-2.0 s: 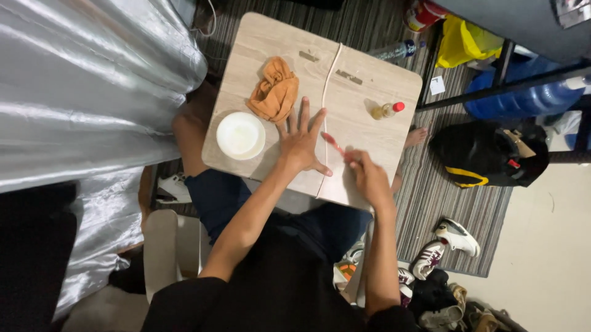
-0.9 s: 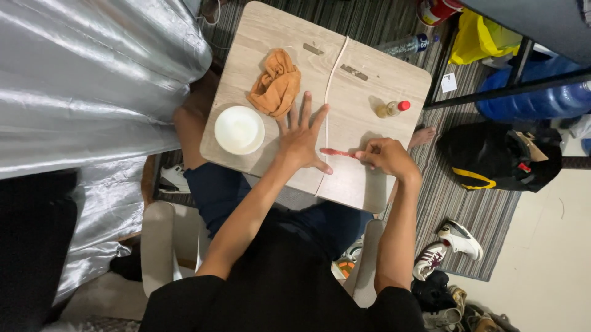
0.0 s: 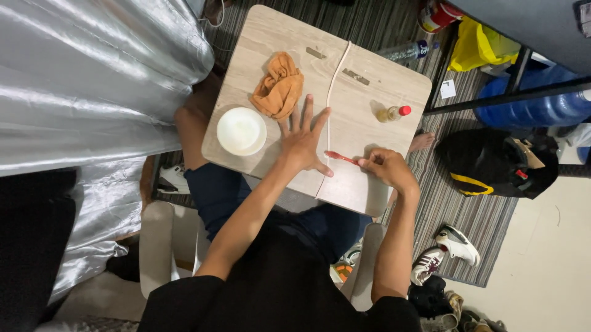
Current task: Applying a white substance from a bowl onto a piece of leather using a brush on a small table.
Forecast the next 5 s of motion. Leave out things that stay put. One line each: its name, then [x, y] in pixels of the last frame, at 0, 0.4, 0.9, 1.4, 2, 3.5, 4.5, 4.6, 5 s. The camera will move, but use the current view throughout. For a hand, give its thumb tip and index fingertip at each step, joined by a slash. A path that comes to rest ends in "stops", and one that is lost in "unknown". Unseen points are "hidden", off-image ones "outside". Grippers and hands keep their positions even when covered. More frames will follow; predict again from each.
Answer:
red toothbrush: [353, 161] [353, 162] [354, 155] [355, 161] [352, 160] [352, 147] [349, 146] [348, 146] [350, 151]
right hand: [360, 164]/[368, 169] [361, 165]/[369, 169] [360, 158]/[369, 165] [362, 162]/[372, 169] [358, 162]/[368, 168] [359, 151]/[366, 159] [352, 150]/[363, 155] [353, 151]/[363, 156] [352, 154]/[364, 161]

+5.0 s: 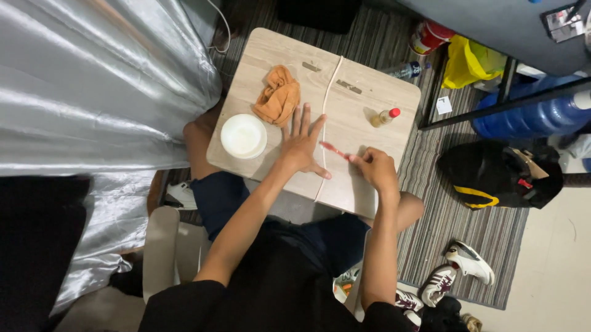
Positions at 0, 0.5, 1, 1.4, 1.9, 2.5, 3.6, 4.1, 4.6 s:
red toothbrush: [347, 157] [343, 172] [342, 174] [343, 173] [335, 172] [341, 163] [344, 152] [334, 176] [339, 156]
left hand: [328, 180]/[323, 116] [325, 182]/[323, 117] [320, 184]/[323, 122] [315, 152]/[314, 131] [315, 178]/[312, 146] [314, 179]/[313, 143] [330, 167]/[325, 122] [323, 129]/[326, 121] [319, 128]/[327, 120]
right hand: [349, 159]/[361, 166] [346, 173]/[355, 182] [346, 184]/[350, 177] [345, 183]/[350, 177] [341, 179]/[341, 171] [347, 167]/[347, 165] [348, 158]/[349, 158] [343, 185]/[342, 183] [345, 164]/[346, 165]

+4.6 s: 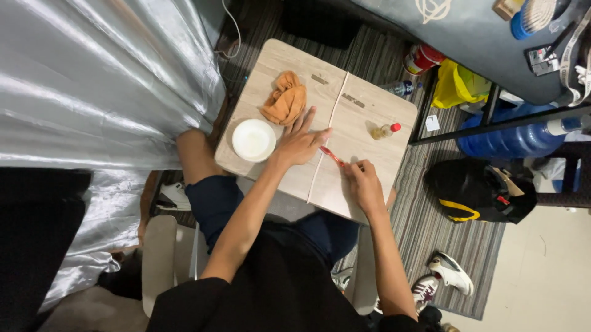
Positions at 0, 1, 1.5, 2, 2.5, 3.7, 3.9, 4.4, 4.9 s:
red toothbrush: [342, 163] [335, 189] [338, 171] [342, 164] [330, 192] [339, 171] [336, 188] [339, 171] [346, 176]
right hand: [348, 171]/[348, 173] [342, 199]/[343, 199] [347, 177]/[344, 178] [345, 171]/[343, 166] [337, 200]/[331, 200] [343, 179]/[339, 181] [345, 194]/[341, 197] [346, 178]/[341, 179] [350, 185]/[345, 182]

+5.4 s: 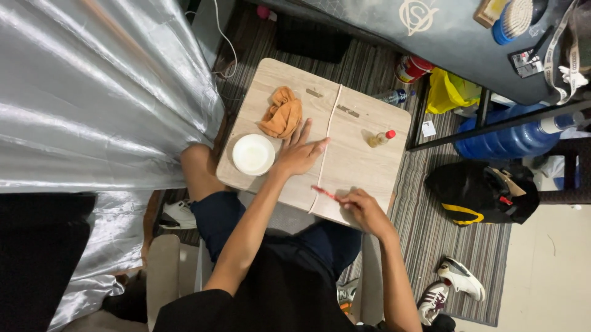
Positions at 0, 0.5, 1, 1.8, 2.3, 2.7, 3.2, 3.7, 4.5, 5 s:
red toothbrush: [337, 199] [339, 178] [340, 189] [329, 203] [334, 194] [331, 213] [334, 197] [337, 198] [339, 184] [334, 206]
right hand: [344, 205]/[339, 202] [344, 185]/[339, 182] [351, 202]/[344, 195] [339, 208]/[332, 208] [338, 200]/[336, 197] [335, 216]/[337, 221] [342, 206]/[339, 204] [347, 207]/[342, 210] [345, 192]/[340, 190] [341, 211]/[337, 211]

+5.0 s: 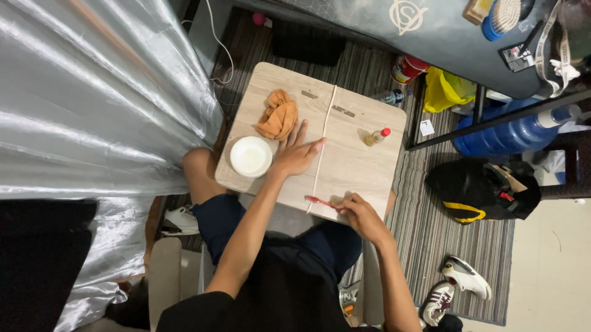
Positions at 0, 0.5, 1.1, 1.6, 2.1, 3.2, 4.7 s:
red toothbrush: [332, 206] [336, 183] [338, 174] [332, 208] [351, 173] [357, 169] [360, 172]
orange cloth: [278, 116] [278, 116] [278, 116] [278, 116] [278, 116] [327, 149] [314, 202]
left hand: [320, 145]/[327, 138] [320, 145]/[326, 138] [321, 147]/[326, 139] [321, 146]/[326, 139] [320, 145]/[325, 129] [319, 141]/[315, 145] [325, 137]/[322, 134]
right hand: [340, 210]/[336, 210] [346, 191]/[340, 190] [348, 184]/[345, 184] [345, 218]/[336, 212] [358, 181]/[357, 175] [354, 172]/[362, 157] [312, 205]/[313, 203]

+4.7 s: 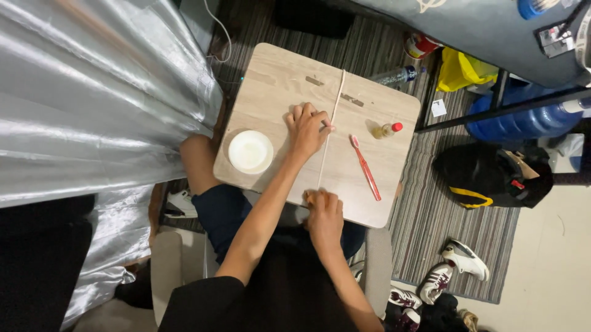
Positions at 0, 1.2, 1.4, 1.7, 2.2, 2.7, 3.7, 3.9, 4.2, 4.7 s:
orange cloth: [316, 201] [322, 200] [319, 202] [316, 204] [317, 210] [337, 217] [320, 191] [317, 193] [316, 196] [324, 230]
left hand: [330, 131]/[326, 127] [331, 129]/[325, 126] [330, 127]/[324, 125] [329, 122]/[325, 122] [328, 117]/[324, 117] [318, 144]/[320, 139] [316, 147]/[324, 142] [322, 149]/[322, 144] stops
right hand: [313, 203]/[314, 202] [309, 189]/[311, 187] [306, 198]/[308, 197] [308, 206]/[308, 203] [310, 215]/[311, 215] [343, 196]/[346, 196] [323, 158]/[328, 157] [320, 170]/[325, 169] [319, 174]/[324, 173] [320, 210]/[324, 205]

